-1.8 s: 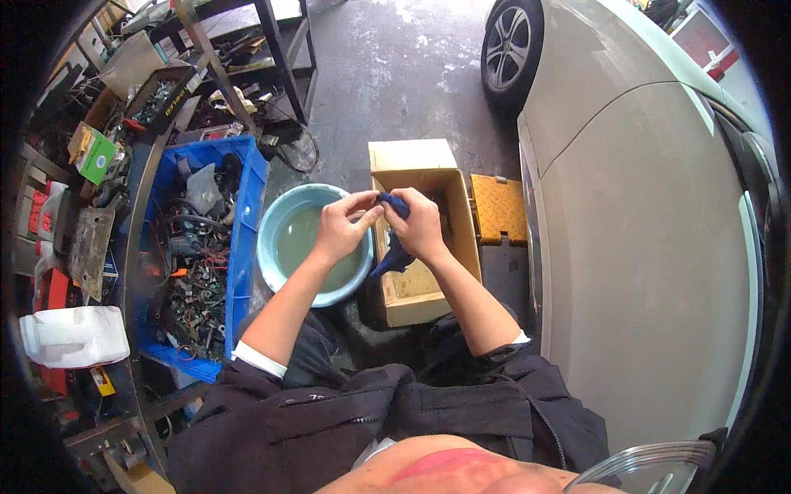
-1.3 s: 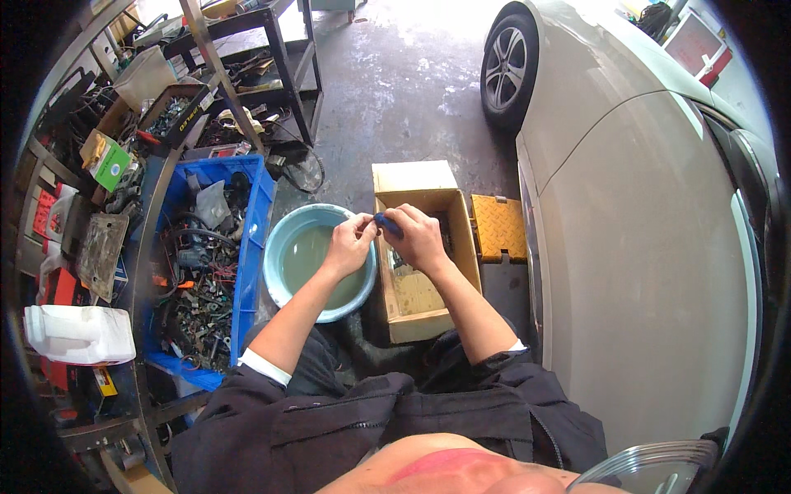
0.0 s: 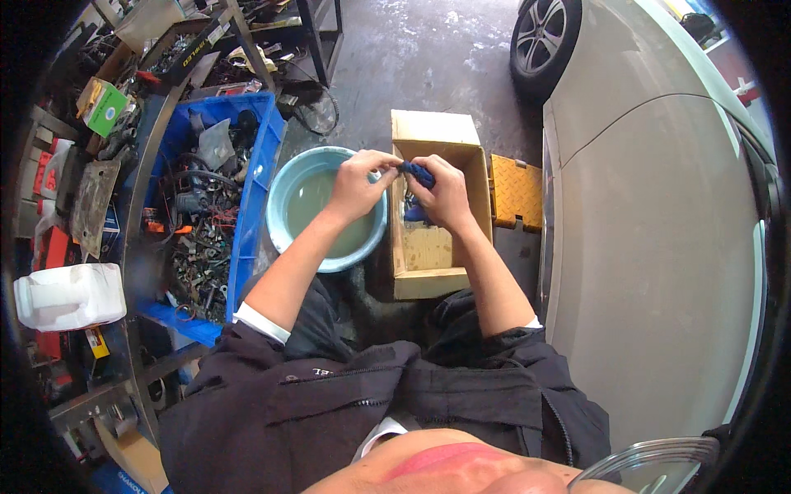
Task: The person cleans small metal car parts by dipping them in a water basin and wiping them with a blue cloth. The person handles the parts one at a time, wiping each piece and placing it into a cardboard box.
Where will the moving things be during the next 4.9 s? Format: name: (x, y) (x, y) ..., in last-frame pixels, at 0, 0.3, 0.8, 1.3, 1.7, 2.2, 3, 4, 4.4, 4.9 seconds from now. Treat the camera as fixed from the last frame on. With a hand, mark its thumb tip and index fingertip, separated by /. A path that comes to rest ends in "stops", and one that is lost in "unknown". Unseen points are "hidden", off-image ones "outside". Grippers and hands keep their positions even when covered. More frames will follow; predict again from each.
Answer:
blue cloth: (419, 179) (416, 182) (400, 200) (417, 178) (408, 211) (417, 180) (417, 195) (416, 220) (415, 212) (417, 209)
left hand: (392, 169)/(398, 161) (394, 179)/(398, 171) (389, 161)/(390, 157) (392, 172)/(394, 166) (397, 167)/(400, 164) (396, 167)/(398, 163) (392, 160)/(395, 149) (401, 175)/(402, 172) (402, 171)/(398, 158) (407, 182)/(410, 162)
right hand: (408, 176)/(414, 164) (409, 187)/(413, 173) (399, 175)/(406, 160) (406, 181)/(411, 166) (408, 178)/(412, 163) (406, 177)/(410, 163) (411, 179)/(411, 162) (404, 186)/(408, 178) (396, 182)/(403, 178) (411, 174)/(403, 173)

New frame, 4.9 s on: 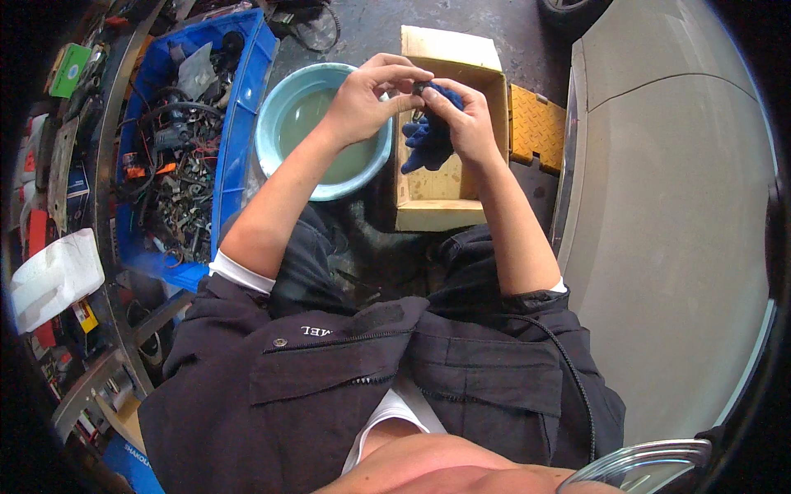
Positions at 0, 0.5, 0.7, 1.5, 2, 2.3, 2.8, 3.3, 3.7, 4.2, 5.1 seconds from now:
blue cloth: (431, 133) (431, 116) (427, 113) (401, 133) (396, 139) (413, 141) (518, 141) (518, 136) (522, 147) (487, 136) (419, 151)
small dark metal part: (419, 89) (412, 87) (408, 95) (352, 124) hidden hidden hidden hidden hidden hidden hidden
silver cylindrical solenoid valve with black connector: hidden hidden hidden hidden hidden hidden (404, 133) (392, 132) (438, 137) (440, 107) (420, 78)
left hand: (420, 101)/(425, 78) (411, 96)/(411, 74) (408, 102)/(407, 81) (344, 132)/(342, 119) (186, 224)/(177, 219) (280, 140)/(281, 128) (416, 164)/(413, 161) (410, 141)/(408, 143) (440, 139)/(429, 133) (420, 107)/(423, 96) (415, 101)/(416, 79)
right hand: (427, 92)/(416, 90) (431, 86)/(427, 78) (416, 98)/(421, 86) (375, 118)/(390, 115) (367, 128)/(377, 117) (404, 110)/(401, 89) (512, 113)/(515, 103) (522, 119)/(523, 109) (521, 115)/(523, 105) (489, 103)/(493, 77) (417, 112)/(425, 92)

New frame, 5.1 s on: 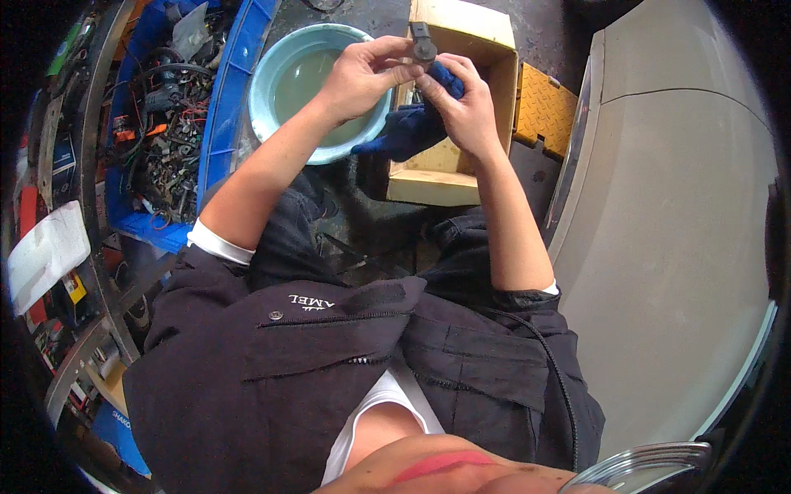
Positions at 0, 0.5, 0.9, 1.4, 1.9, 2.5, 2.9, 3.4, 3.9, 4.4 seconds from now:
blue cloth: (414, 123) (451, 91) (440, 122) (443, 106) (446, 111) (448, 113) (443, 136) (453, 102) (451, 113) (456, 137)
silver cylindrical solenoid valve with black connector: (423, 47) (433, 56) (432, 70) (433, 73) (433, 73) (432, 71) (433, 78) (428, 89) (431, 80) (426, 77)
left hand: (415, 71)/(420, 47) (425, 79)/(422, 52) (421, 78)/(425, 61) (423, 83)/(427, 70) (423, 89)/(426, 65) (421, 88)/(426, 70) (409, 82)/(428, 71) (412, 93)/(428, 75) (435, 107)/(431, 52) (422, 99)/(438, 29)
right hand: (416, 83)/(427, 62) (453, 69)/(459, 58) (449, 71)/(455, 64) (448, 80)/(452, 66) (453, 66)/(448, 67) (457, 68)/(448, 73) (450, 68)/(439, 83) (439, 99)/(440, 73) (461, 72)/(459, 73) (463, 75)/(453, 85)

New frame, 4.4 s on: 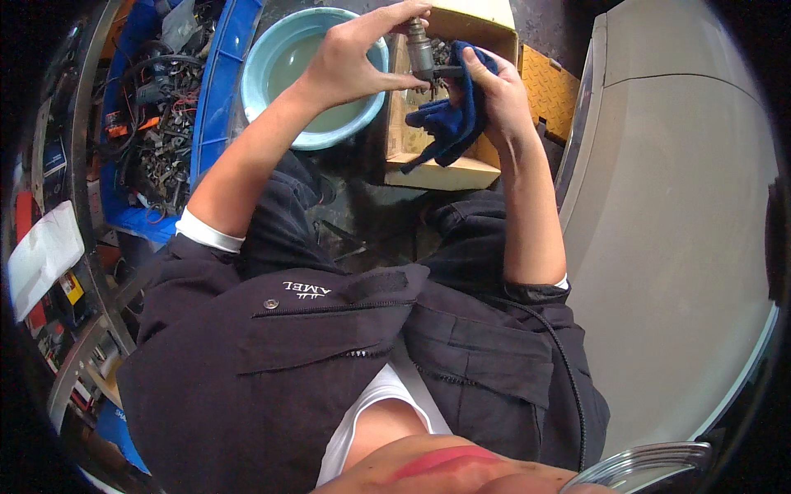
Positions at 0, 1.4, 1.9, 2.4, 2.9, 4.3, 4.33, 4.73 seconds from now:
blue cloth: (455, 116) (424, 97) (433, 109) (502, 72) (431, 86) (473, 62) (472, 59) (419, 65)
left hand: (418, 77)/(433, 3) (411, 76)/(433, 5) (406, 68)/(426, 43) (404, 65)/(411, 43) (419, 69)/(419, 44) (424, 54)/(418, 32) (423, 54)/(416, 32) (410, 46)/(412, 28)
right hand: (461, 52)/(451, 63) (436, 67)/(428, 47) (448, 51)/(439, 64) (539, 46)/(530, 45) (438, 47)/(441, 55) (515, 49)/(487, 30) (512, 51)/(481, 30) (439, 80)/(444, 30)

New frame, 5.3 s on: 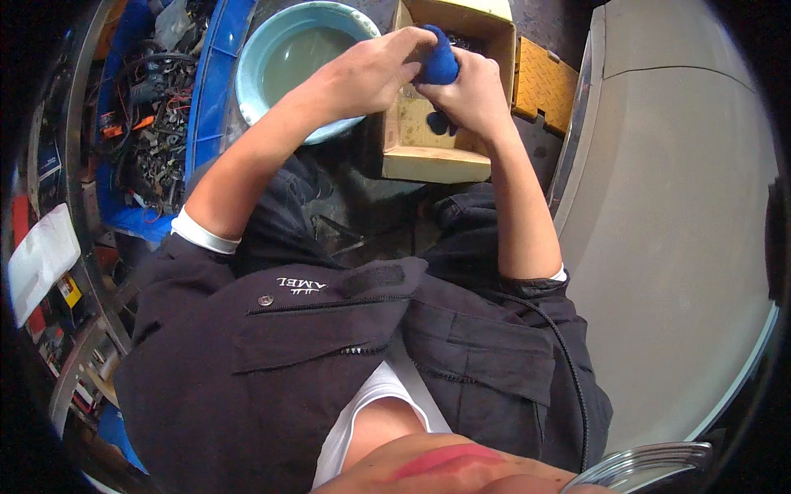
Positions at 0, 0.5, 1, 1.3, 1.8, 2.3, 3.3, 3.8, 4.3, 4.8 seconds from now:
blue cloth: (438, 64) (430, 71) (423, 57) (427, 139) (407, 90) (404, 100) (477, 41) (439, 82) (413, 78) (413, 80)
silver cylindrical solenoid valve with black connector: hidden hidden hidden hidden hidden hidden (384, 51) (368, 78) (360, 54) (364, 66)
left hand: (417, 71)/(431, 44) (424, 69)/(398, 71) (409, 57)/(391, 60) (419, 87)/(404, 65) (423, 66)/(397, 64) (409, 65)/(392, 58) (381, 15)/(382, 17) (410, 63)/(432, 37) (392, 59)/(414, 46) (397, 42)/(412, 23)
right hand: (418, 82)/(433, 72) (413, 76)/(425, 64) (415, 60)/(431, 55) (404, 107)/(414, 99) (406, 99)/(417, 90) (401, 99)/(410, 91) (452, 51)/(460, 32) (445, 77)/(446, 40) (430, 87)/(444, 73) (417, 61)/(419, 47)

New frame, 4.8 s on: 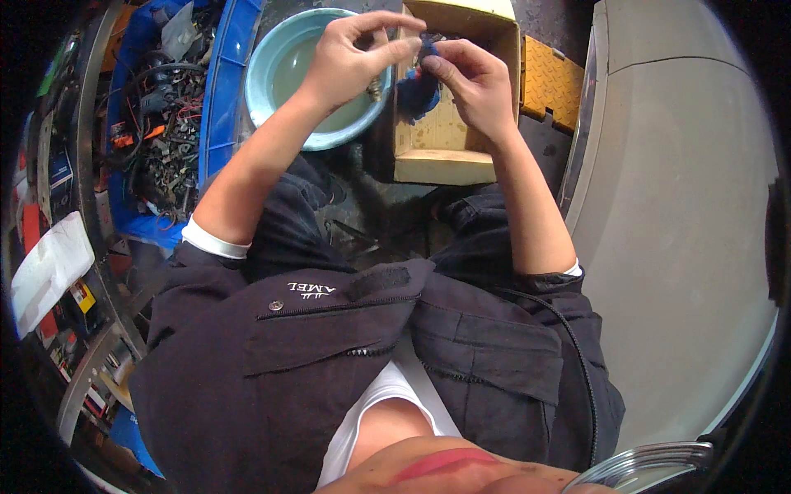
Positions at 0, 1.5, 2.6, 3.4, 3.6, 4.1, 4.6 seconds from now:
blue cloth: (420, 84) (442, 96) (433, 97) (433, 87) (430, 88) (427, 88) (426, 99)
silver cylindrical solenoid valve with black connector: (372, 72) (415, 49) (415, 58) (414, 59) (406, 52) (404, 53) (418, 64)
left hand: (403, 47)/(416, 28) (421, 66)/(420, 38) (407, 67)/(428, 40) (410, 67)/(426, 40) (416, 63)/(424, 38) (417, 66)/(419, 43) (409, 71)/(432, 46)
right hand: (424, 65)/(424, 51) (457, 49)/(458, 42) (452, 68)/(444, 40) (448, 55)/(453, 42) (444, 59)/(444, 42) (447, 68)/(437, 44) (438, 67)/(434, 55)

